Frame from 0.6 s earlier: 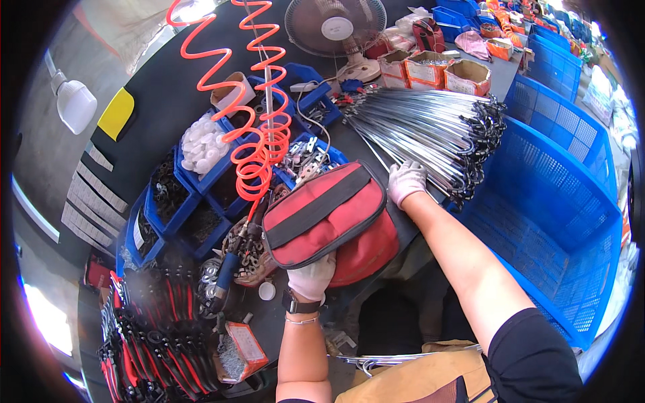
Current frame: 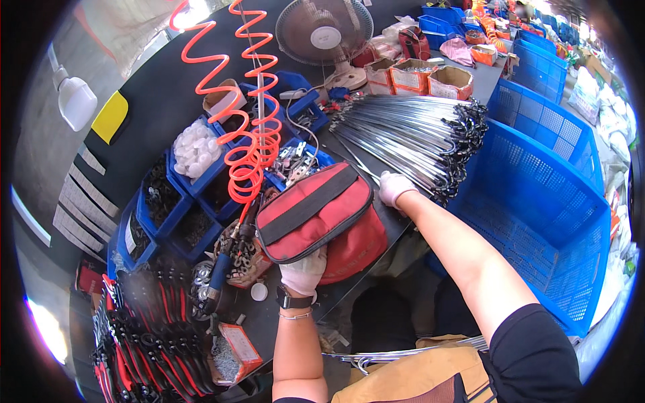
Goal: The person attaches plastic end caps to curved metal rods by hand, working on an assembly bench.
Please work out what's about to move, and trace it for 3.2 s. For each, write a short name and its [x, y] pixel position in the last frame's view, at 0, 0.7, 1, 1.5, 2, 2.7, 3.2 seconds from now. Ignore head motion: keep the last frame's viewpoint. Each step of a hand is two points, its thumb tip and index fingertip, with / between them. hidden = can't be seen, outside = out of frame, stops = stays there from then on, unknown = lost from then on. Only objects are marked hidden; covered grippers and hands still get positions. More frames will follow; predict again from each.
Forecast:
red zip bag with black strap: [322, 222] [323, 218] [315, 222] [318, 218] [321, 219] [318, 225] [330, 208]
small bunch of black-tipped metal rods: [381, 181] [384, 177] [397, 120] [420, 105] [420, 107] hidden hidden
bundle of bare curved metal rods: [405, 354] [405, 354] [405, 354] [405, 354] [405, 354] [405, 354] [420, 357]
left hand: [323, 240]/[315, 221] [333, 229]/[323, 212] [319, 250]/[316, 246] [329, 254]/[327, 242] [329, 254]/[328, 242] [320, 218]/[316, 191] [321, 181]/[314, 173]
right hand: [383, 186]/[387, 179] [382, 188]/[387, 186] [387, 127]/[388, 127] [409, 108]/[410, 105] [409, 107]/[410, 108] [400, 217]/[405, 214] [413, 352]/[418, 346]

